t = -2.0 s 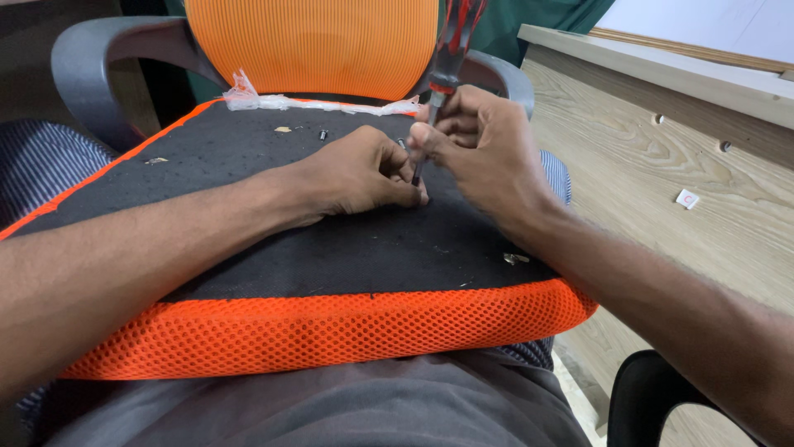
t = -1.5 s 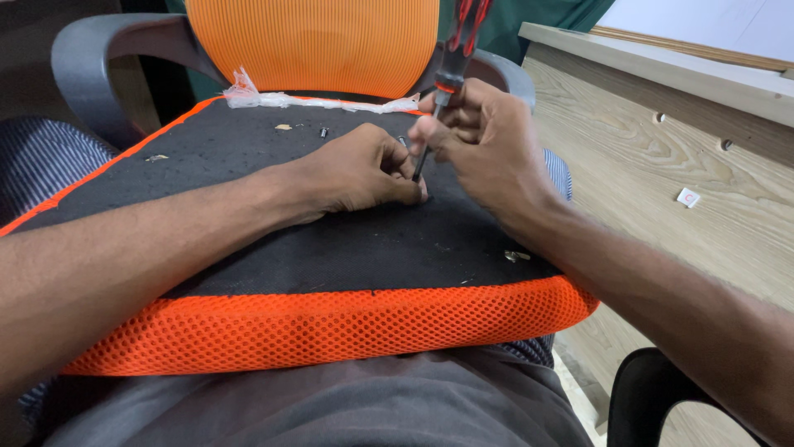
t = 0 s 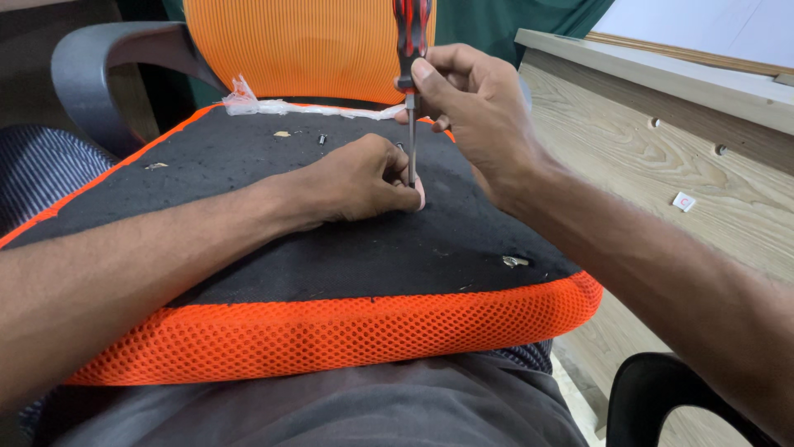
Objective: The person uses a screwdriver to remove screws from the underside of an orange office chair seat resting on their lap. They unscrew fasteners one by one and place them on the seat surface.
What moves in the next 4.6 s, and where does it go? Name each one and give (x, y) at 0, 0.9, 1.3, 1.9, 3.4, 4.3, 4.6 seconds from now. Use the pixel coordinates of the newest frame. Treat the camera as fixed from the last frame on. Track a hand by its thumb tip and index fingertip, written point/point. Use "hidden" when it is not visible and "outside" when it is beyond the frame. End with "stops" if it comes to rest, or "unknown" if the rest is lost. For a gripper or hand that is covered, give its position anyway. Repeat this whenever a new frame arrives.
red and black screwdriver: (411, 72) (456, 64) (442, 67) (433, 67) stops
left hand: (420, 204)/(408, 208) (417, 202)/(402, 207) (417, 203)/(402, 206) (419, 201)/(399, 206) (420, 201)/(403, 192) stops
right hand: (420, 66)/(408, 67) (432, 42)/(421, 38) (442, 56)/(424, 44) (426, 70)/(419, 56) (421, 72)/(424, 57) (417, 61)/(420, 40) (422, 83)/(433, 64)

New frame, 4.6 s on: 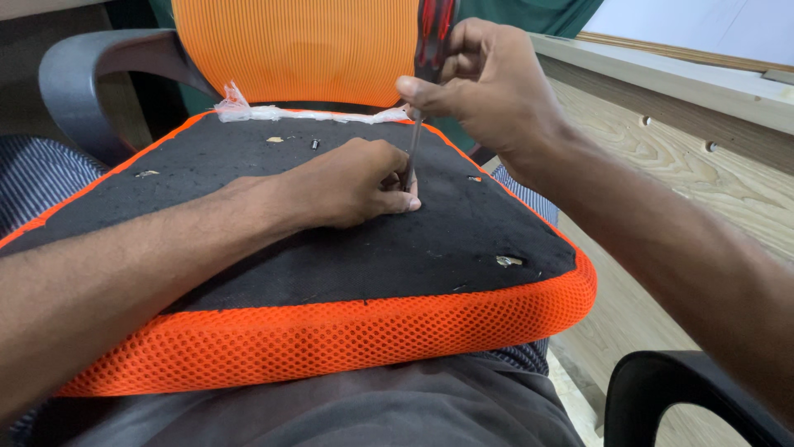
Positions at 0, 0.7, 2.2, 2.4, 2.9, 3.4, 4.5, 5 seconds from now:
red and black screwdriver: (426, 72) (424, 75) (416, 82) (431, 77) (418, 84) (434, 81) (497, 71) (412, 165)
left hand: (418, 205)/(403, 196) (418, 206)/(403, 196) (419, 192)/(405, 193) (420, 192)/(410, 192) (418, 179)/(423, 184) (421, 174)/(417, 185) (403, 170)/(404, 173) (337, 161)/(304, 139)
right hand: (413, 89)/(424, 70) (419, 74)/(407, 62) (423, 87)/(407, 62) (417, 91)/(414, 69) (424, 86)/(397, 64) (413, 74)/(403, 76) (480, 61)/(475, 57) (411, 193)/(404, 176)

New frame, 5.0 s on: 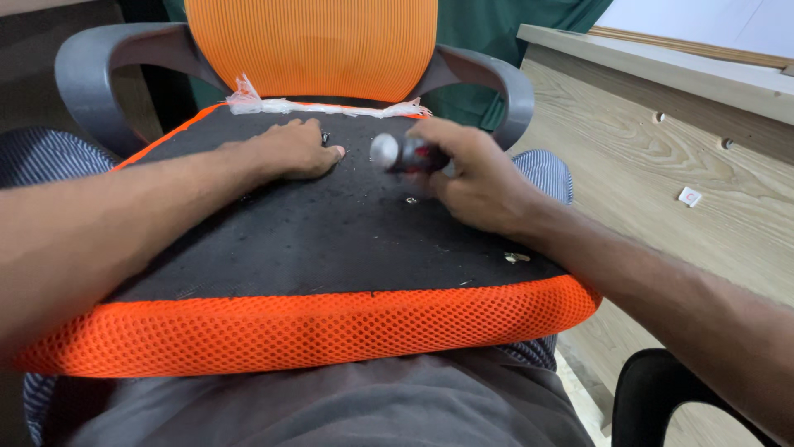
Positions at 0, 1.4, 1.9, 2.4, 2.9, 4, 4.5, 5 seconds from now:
red and black screwdriver: (419, 155) (404, 176) (458, 143) (485, 142) (488, 134) (469, 78) (425, 3) (389, 101)
orange chair seat with black underside: (316, 231) (316, 231) (316, 231) (324, 223) (326, 221) (348, 264) stops
left hand: (343, 152)/(310, 130) (291, 136)/(277, 138) (277, 137)/(243, 126) (227, 133)/(191, 126) (226, 137)/(190, 132) (329, 144)/(333, 138) (313, 162)/(316, 148) (271, 150)/(267, 140)
right hand: (417, 183)/(411, 166) (405, 194)/(400, 184) (439, 158)/(466, 162) (474, 157)/(488, 147) (472, 154)/(486, 154) (443, 95)/(481, 105) outside/(395, 15) (374, 81)/(358, 111)

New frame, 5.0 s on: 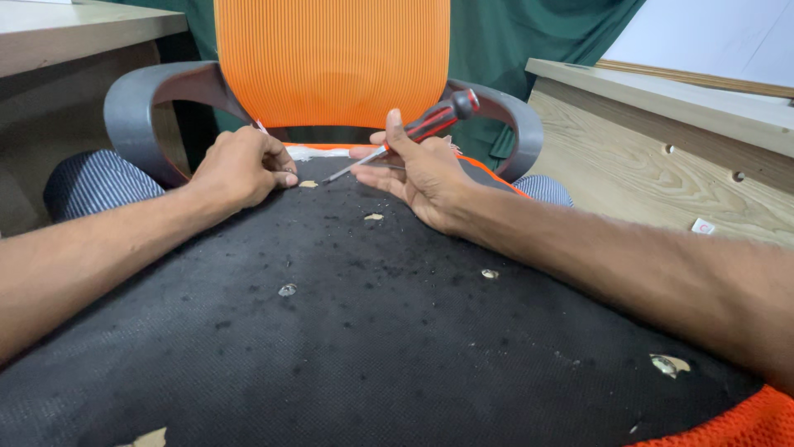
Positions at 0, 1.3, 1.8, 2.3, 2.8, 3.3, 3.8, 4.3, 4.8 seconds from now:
red and black screwdriver: (407, 137) (396, 148) (400, 124) (370, 115) (381, 134) (372, 123) (362, 116) (341, 111) (349, 112)
left hand: (290, 182)/(286, 173) (303, 184)/(304, 175) (305, 191)/(306, 182) (311, 192)/(309, 185) (307, 195)/(311, 184) (308, 198)/(312, 186) (308, 198)/(311, 184) (311, 197)/(310, 193) (307, 198)/(308, 192)
right hand: (392, 118)/(376, 146) (382, 138)/(369, 154) (389, 113)/(383, 132) (351, 115)/(351, 132) (352, 152)/(359, 147) (345, 140)/(358, 134) (336, 139)/(350, 128) (320, 143)/(335, 129) (323, 140)/(321, 150)

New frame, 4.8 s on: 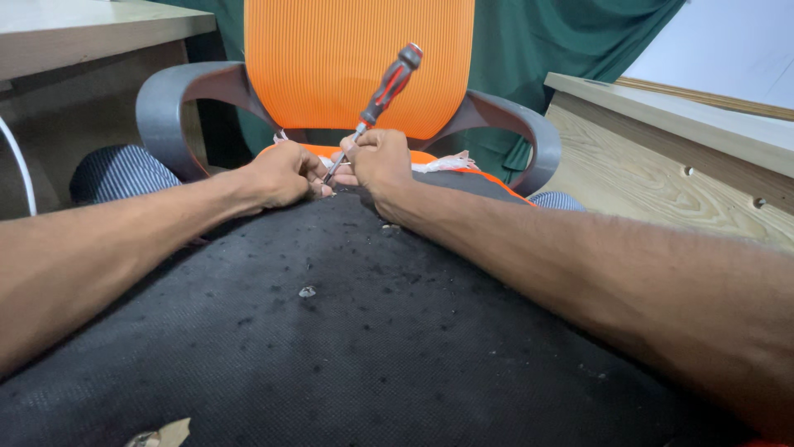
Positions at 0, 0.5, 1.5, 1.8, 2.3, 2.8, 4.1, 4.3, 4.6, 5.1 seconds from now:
red and black screwdriver: (371, 114) (373, 106) (359, 105) (353, 106) (365, 108) (355, 104) (369, 113) stops

